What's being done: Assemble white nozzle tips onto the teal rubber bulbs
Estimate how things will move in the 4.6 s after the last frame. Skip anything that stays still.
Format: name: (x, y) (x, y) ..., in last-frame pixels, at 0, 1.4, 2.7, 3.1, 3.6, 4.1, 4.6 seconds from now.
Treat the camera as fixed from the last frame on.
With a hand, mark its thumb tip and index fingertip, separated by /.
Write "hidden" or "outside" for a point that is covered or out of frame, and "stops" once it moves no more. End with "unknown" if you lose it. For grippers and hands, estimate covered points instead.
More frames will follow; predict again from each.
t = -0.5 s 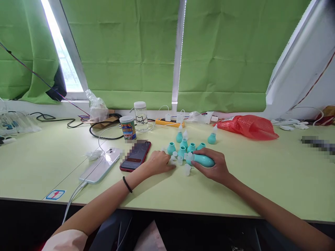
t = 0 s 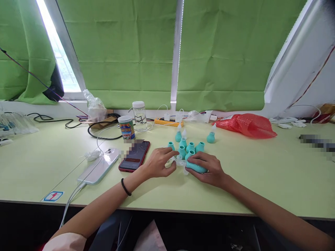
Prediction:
teal rubber bulb: (196, 167) (197, 170) (199, 165) (195, 169) (207, 157) (211, 155) (202, 156)
left hand: (175, 162)/(179, 157) (182, 166)/(182, 165) (175, 152)/(173, 158) (186, 164)/(177, 175) (183, 159)/(175, 169) (180, 171)/(174, 167) (180, 171)/(178, 161)
right hand: (190, 169)/(188, 163) (192, 168)/(189, 166) (189, 169)/(190, 160) (186, 175)/(188, 168) (200, 157)/(199, 153) (207, 150)/(209, 147) (209, 145)/(210, 137)

